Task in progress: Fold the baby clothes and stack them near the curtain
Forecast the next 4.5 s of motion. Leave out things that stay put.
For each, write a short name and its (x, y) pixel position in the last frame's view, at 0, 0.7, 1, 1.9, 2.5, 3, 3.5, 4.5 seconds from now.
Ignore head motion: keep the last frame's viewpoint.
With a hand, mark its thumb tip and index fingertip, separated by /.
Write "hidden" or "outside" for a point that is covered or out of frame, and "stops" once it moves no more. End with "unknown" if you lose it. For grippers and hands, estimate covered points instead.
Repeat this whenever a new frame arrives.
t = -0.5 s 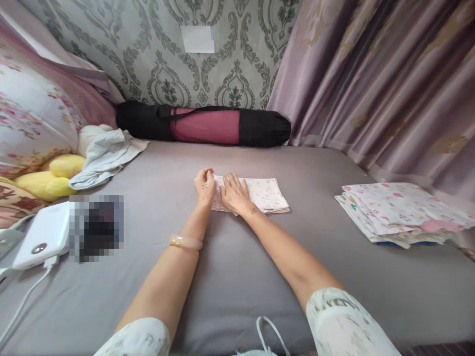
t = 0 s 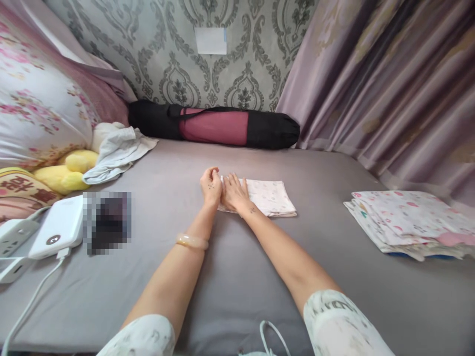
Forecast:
folded pale pink patterned baby garment: (256, 198) (256, 198) (256, 198) (256, 198) (256, 199) (258, 198) (278, 194) (461, 211)
left hand: (214, 171)/(219, 170) (227, 175)/(231, 172) (248, 195)/(250, 187) (243, 190)/(240, 184) (225, 190)/(220, 193) (233, 188)/(222, 188) (252, 174)/(244, 179) (415, 200)/(409, 204)
right hand: (223, 188)/(224, 178) (246, 187)/(246, 176) (252, 195)/(251, 184) (272, 190)/(271, 182) (284, 197)/(287, 200) (285, 199)/(292, 201) (305, 192)/(307, 195) outside

